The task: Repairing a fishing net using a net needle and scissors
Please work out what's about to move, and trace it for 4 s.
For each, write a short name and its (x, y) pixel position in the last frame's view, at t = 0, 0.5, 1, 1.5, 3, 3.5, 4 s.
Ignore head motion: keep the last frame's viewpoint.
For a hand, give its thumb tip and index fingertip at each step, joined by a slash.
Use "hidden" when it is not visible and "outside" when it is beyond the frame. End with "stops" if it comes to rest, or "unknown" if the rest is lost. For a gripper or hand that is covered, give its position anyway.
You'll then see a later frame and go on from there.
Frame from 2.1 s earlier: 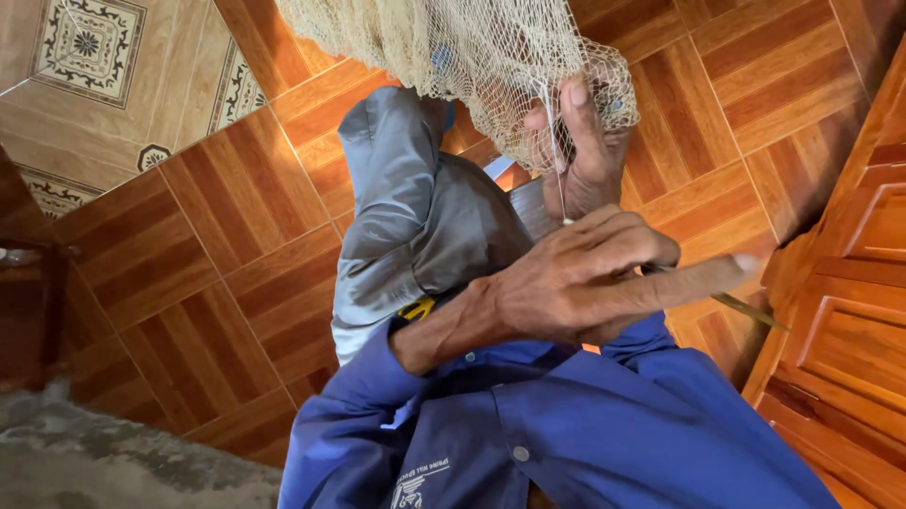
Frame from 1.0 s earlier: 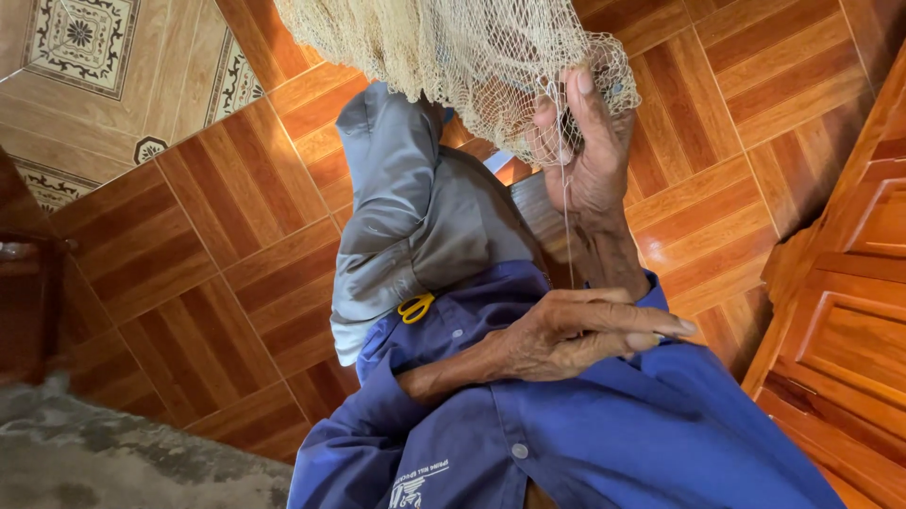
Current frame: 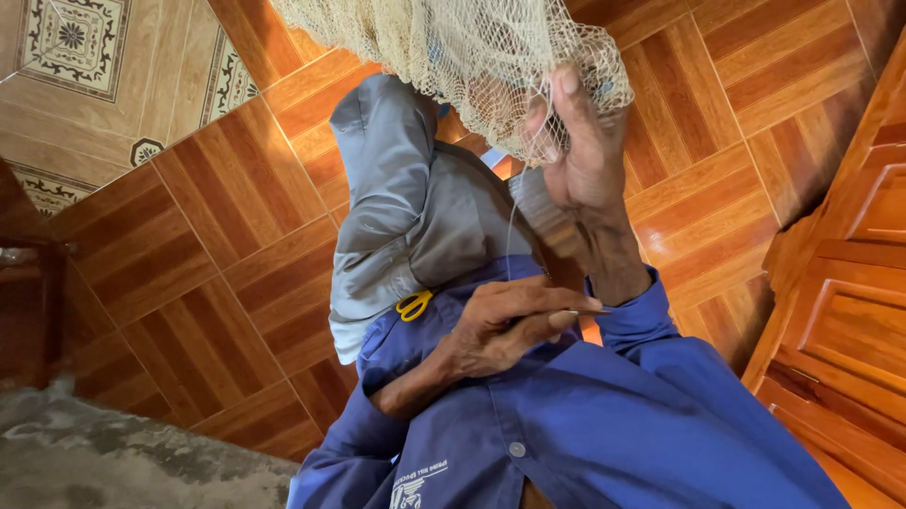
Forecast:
slim wooden net needle: (573, 312) (410, 309) (306, 339) (345, 246) (504, 114) stops
left hand: (569, 321)/(593, 305) (412, 317)/(436, 290) (313, 346)/(338, 310) (349, 270)/(356, 239) (477, 132)/(496, 106) (481, 127)/(497, 103) (485, 123)/(501, 105)
right hand: (543, 114)/(563, 90) (563, 94)/(558, 101) (570, 81)/(550, 110) (570, 119)/(571, 80) (569, 104)/(561, 94) (570, 145)/(555, 121) (539, 153)/(533, 103)

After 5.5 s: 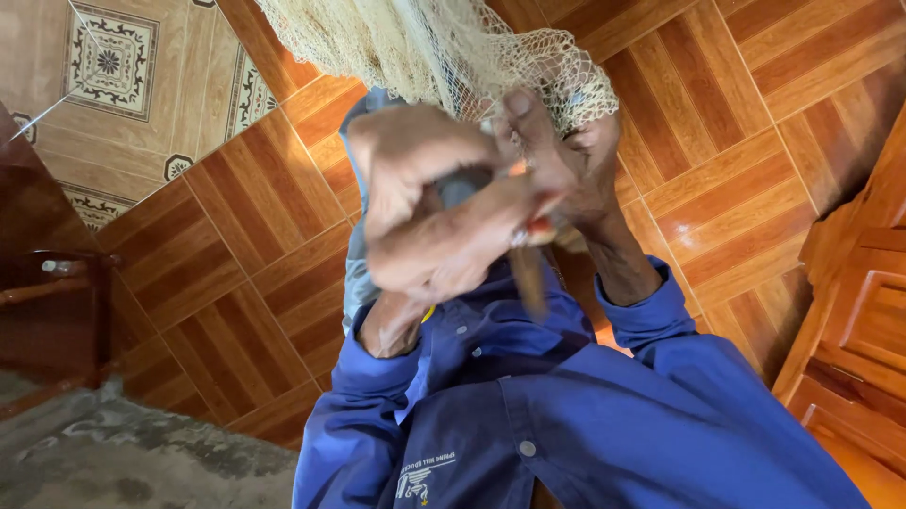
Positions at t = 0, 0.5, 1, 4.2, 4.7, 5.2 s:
cream mesh fishing net: (456, 54) (463, 63) (466, 68) (480, 70) stops
slim wooden net needle: (524, 247) (339, 158) (456, 192) (415, 239) (408, 228) (361, 221)
left hand: (555, 189)/(509, 170) (374, 172)/(398, 163) (516, 179)/(502, 158) (489, 189)/(495, 164) (508, 196)/(511, 182) (464, 176)/(462, 164)
right hand: (523, 132)/(518, 132) (531, 92)/(537, 99) (537, 108)/(525, 125) (583, 123)/(575, 102) (606, 136)/(571, 113) (574, 121)/(561, 109)

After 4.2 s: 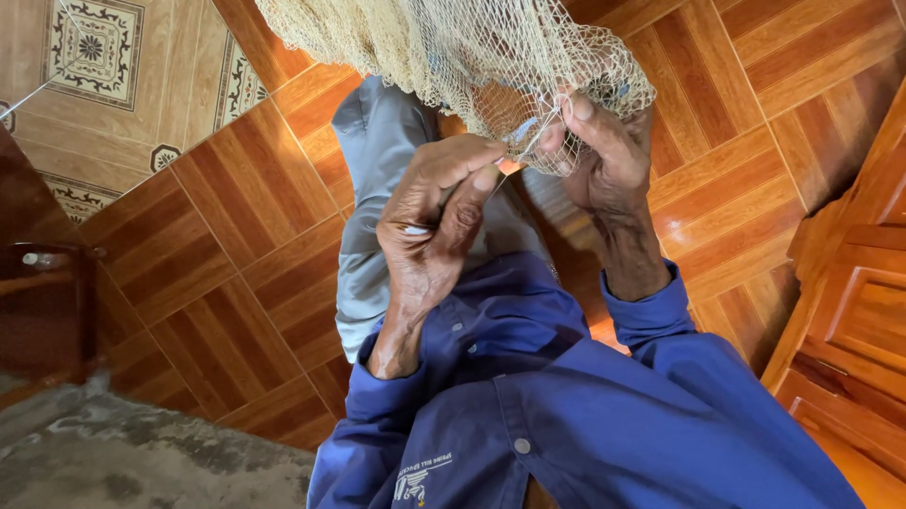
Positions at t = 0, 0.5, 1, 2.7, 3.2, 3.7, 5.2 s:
slim wooden net needle: (415, 230) (408, 218) (360, 211) (421, 250) (459, 193) (461, 196) (430, 216)
left hand: (491, 179)/(497, 154) (511, 187)/(514, 172) (466, 166)/(464, 154) (496, 175)/(488, 147) (505, 132)/(522, 143) (517, 122)/(527, 140) (516, 168)/(510, 146)
right hand: (581, 116)/(574, 94) (604, 129)/(571, 105) (574, 112)/(561, 100) (561, 114)/(560, 139) (557, 117)/(559, 143) (552, 118)/(563, 111) (563, 122)/(558, 134)

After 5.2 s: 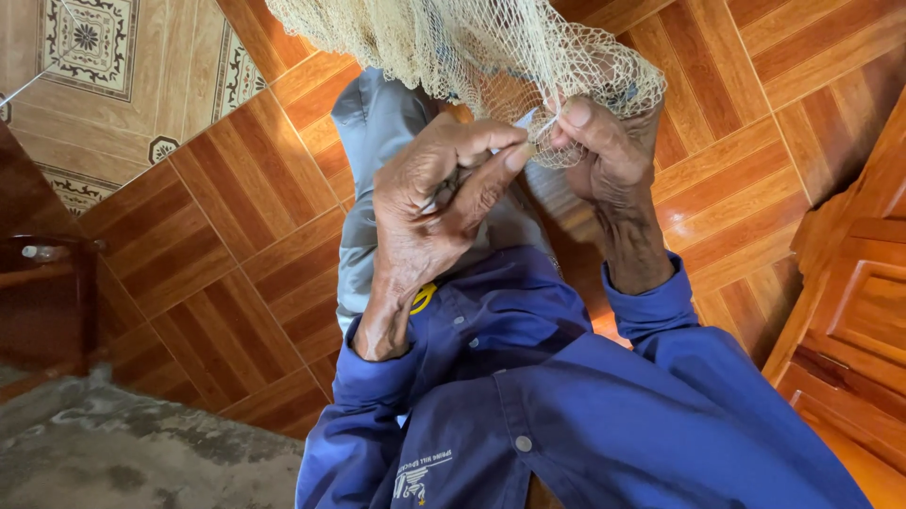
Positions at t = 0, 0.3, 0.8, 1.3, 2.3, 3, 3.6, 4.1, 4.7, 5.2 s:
cream mesh fishing net: (481, 57) (483, 55) (487, 54) (485, 55) (487, 56) (486, 49) (474, 35) (474, 31) (474, 21) (471, 17)
slim wooden net needle: (432, 208) (416, 223) (428, 219) (417, 318) (305, 396) (392, 293) (421, 270) (169, 98) (321, 189) (359, 175)
left hand: (521, 158)/(515, 135) (509, 171)/(509, 156) (516, 191)/(489, 127) (481, 263)/(486, 236) (423, 320)/(424, 295) (469, 243)/(477, 232) (494, 229)/(500, 212) (279, 10)/outside (349, 151)/(391, 109) (370, 181)/(394, 189)
right hand: (568, 110)/(562, 123) (571, 110)/(559, 106) (570, 107)/(564, 107) (564, 113)/(561, 120) (564, 108)/(577, 105) (591, 82)/(578, 76) (604, 56)/(585, 55) (585, 80)/(587, 53) (617, 34)/(596, 21) (602, 52)/outside

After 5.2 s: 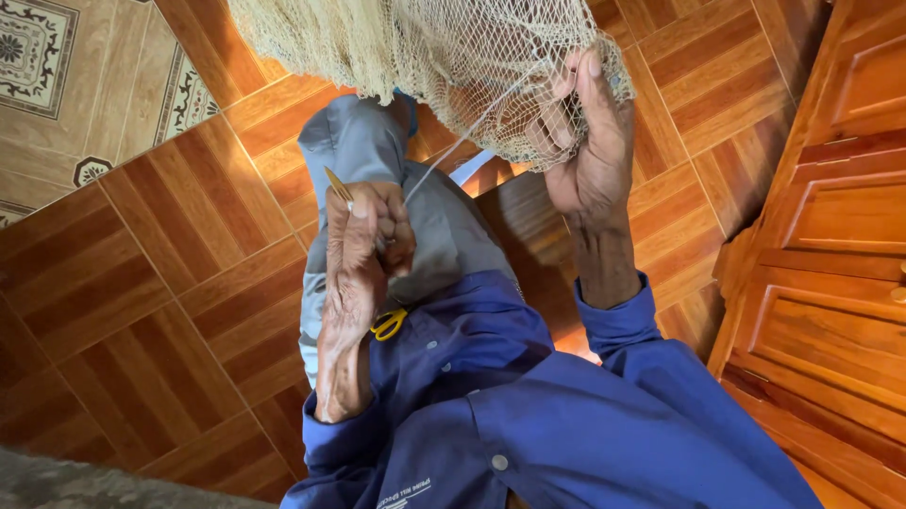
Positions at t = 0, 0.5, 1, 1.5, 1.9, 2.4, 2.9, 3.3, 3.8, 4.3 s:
slim wooden net needle: (347, 198) (351, 194) (459, 174) (510, 115) (506, 113) (509, 113) (505, 115) (526, 107) (525, 107) (542, 94)
left hand: (359, 204)/(379, 212) (352, 211)/(393, 186) (448, 194)/(453, 163) (485, 134)/(501, 108) (479, 127)/(494, 107) (485, 133)/(502, 105) (477, 128)/(497, 106) (513, 126)/(517, 100) (513, 124)/(511, 103) (513, 111)/(522, 97)
right hand: (564, 100)/(582, 57) (580, 93)/(577, 74) (537, 123)/(578, 78) (567, 117)/(568, 103) (565, 118)/(560, 104) (558, 114)/(553, 102) (501, 181)/(545, 108) (542, 120)/(530, 103) (524, 149)/(537, 116) (550, 109)/(536, 88)

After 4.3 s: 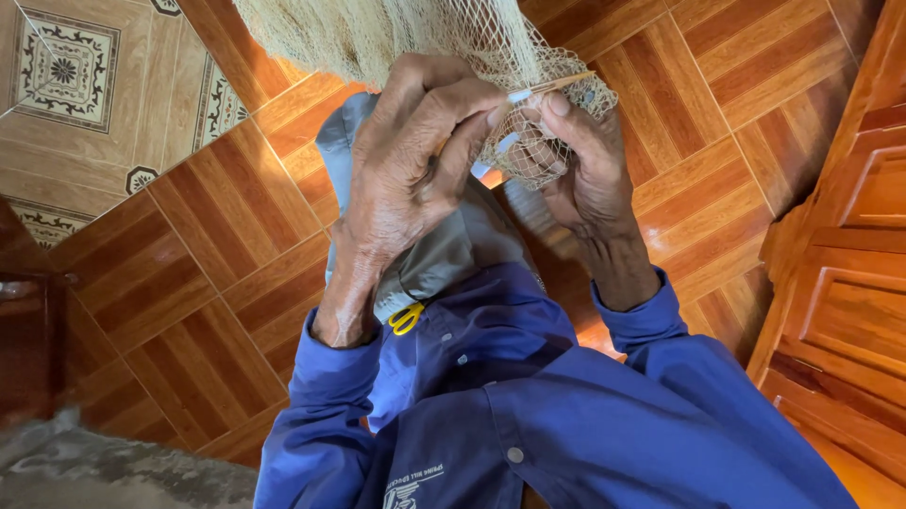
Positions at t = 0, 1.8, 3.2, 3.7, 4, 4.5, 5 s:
cream mesh fishing net: (442, 45) (440, 68) stops
slim wooden net needle: (524, 93) (753, 282) (518, 223) (466, 144) (478, 147) (469, 159) (457, 184)
left hand: (494, 113)/(502, 98) (730, 256)/(761, 272) (509, 239)/(512, 221) (464, 163)/(464, 143) (479, 166)/(479, 149) (459, 168)/(460, 151) (455, 198)/(460, 189)
right hand: (545, 103)/(531, 81) (539, 125)/(569, 94) (582, 126)/(559, 116) (525, 184)/(534, 128) (518, 137)/(528, 103) (524, 111)/(516, 80) (527, 108)/(528, 76)

